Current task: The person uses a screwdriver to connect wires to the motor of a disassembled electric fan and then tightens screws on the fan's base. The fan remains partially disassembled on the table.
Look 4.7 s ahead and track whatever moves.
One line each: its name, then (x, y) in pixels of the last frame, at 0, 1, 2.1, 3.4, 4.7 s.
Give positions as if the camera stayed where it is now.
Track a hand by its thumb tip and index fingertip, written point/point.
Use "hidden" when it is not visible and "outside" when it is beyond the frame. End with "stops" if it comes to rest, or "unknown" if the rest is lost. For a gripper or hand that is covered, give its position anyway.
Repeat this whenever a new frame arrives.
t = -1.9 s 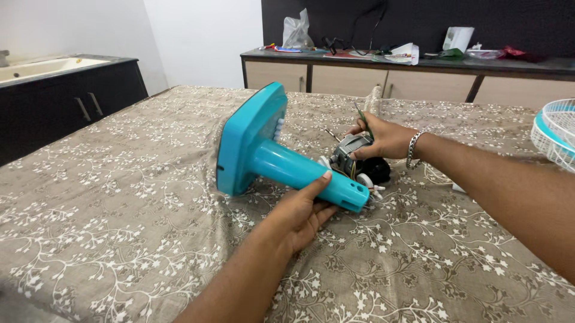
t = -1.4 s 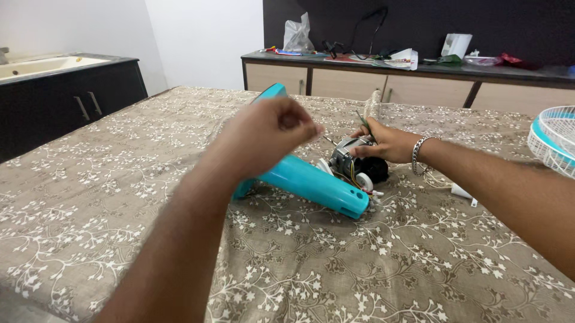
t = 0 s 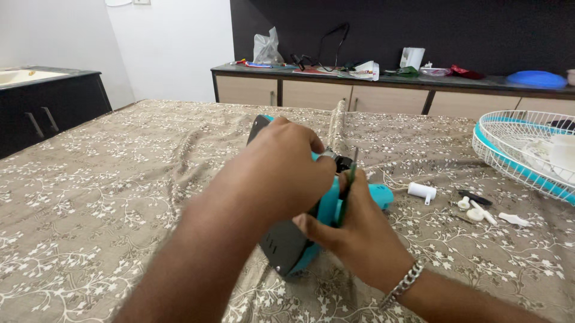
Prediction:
teal fan base with black underside: (296, 211) (388, 212) (369, 201) (334, 174) (328, 166)
grey metal fan motor with wires: (334, 160) (315, 152) (292, 145) (251, 151) (247, 152)
green-handled screwdriver: (350, 177) (502, 154) (476, 137) (401, 136) (334, 136)
left hand: (323, 164)/(309, 164) (320, 172)/(306, 142) (302, 159)/(269, 146) (250, 144)/(211, 146) (292, 150)/(298, 146)
right hand: (295, 216)/(328, 191) (476, 202)/(470, 165) (444, 178)/(446, 148) (382, 143)/(376, 136) (335, 149)/(337, 132)

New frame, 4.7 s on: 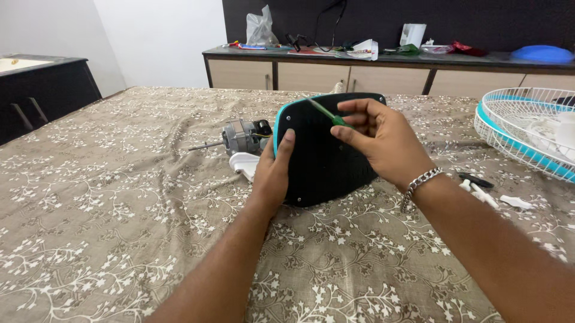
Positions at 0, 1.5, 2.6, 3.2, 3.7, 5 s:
teal fan base with black underside: (328, 151) (314, 153) (316, 153) (319, 154) (316, 155) (315, 156)
green-handled screwdriver: (334, 118) (320, 126) (308, 129) (305, 131) (302, 122) (288, 125)
left hand: (289, 133)/(296, 129) (269, 134)/(287, 132) (276, 139)/(282, 128) (281, 141)/(278, 128) (279, 137)/(268, 114) (271, 134)/(265, 114)
right hand: (335, 131)/(337, 113) (304, 122)/(318, 121) (289, 132)/(303, 126) (293, 138)/(295, 128) (299, 128)/(297, 100) (292, 148)/(281, 130)

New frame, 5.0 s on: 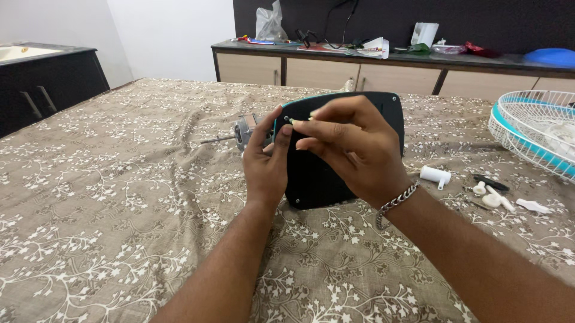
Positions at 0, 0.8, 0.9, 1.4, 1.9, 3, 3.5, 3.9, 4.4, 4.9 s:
left hand: (286, 130)/(280, 110) (286, 130)/(280, 110) (286, 131)/(280, 110) (286, 131)/(279, 110) (234, 100)/(249, 88) outside (257, 9)/outside (277, 62)/outside (295, 131)/(284, 101) (297, 130)/(287, 106)
right hand: (310, 144)/(302, 126) (304, 135)/(301, 112) (308, 128)/(300, 110) (308, 131)/(302, 107) (305, 134)/(304, 112) (305, 134)/(303, 115) (301, 132)/(300, 111) (308, 127)/(301, 108) (307, 123)/(305, 100) (305, 128)/(302, 106)

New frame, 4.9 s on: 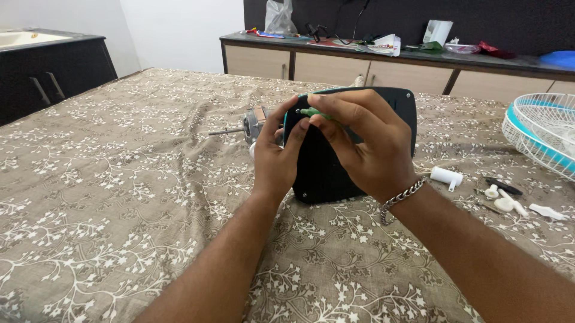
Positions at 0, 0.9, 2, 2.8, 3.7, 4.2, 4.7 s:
green-handled screwdriver: (314, 112) (314, 114) (318, 110) hidden (345, 134) (348, 143) (365, 133)
left hand: (306, 124)/(297, 98) (294, 121)/(291, 100) (308, 114)/(308, 95) (305, 115)/(308, 98) (305, 112)/(295, 96) (309, 108)/(296, 103) (336, 120)/(333, 111)
right hand: (317, 121)/(315, 98) (312, 128)/(314, 96) (326, 122)/(319, 103) (318, 127)/(312, 104) (332, 143)/(327, 125) (336, 148)/(335, 143) (357, 140)/(346, 144)

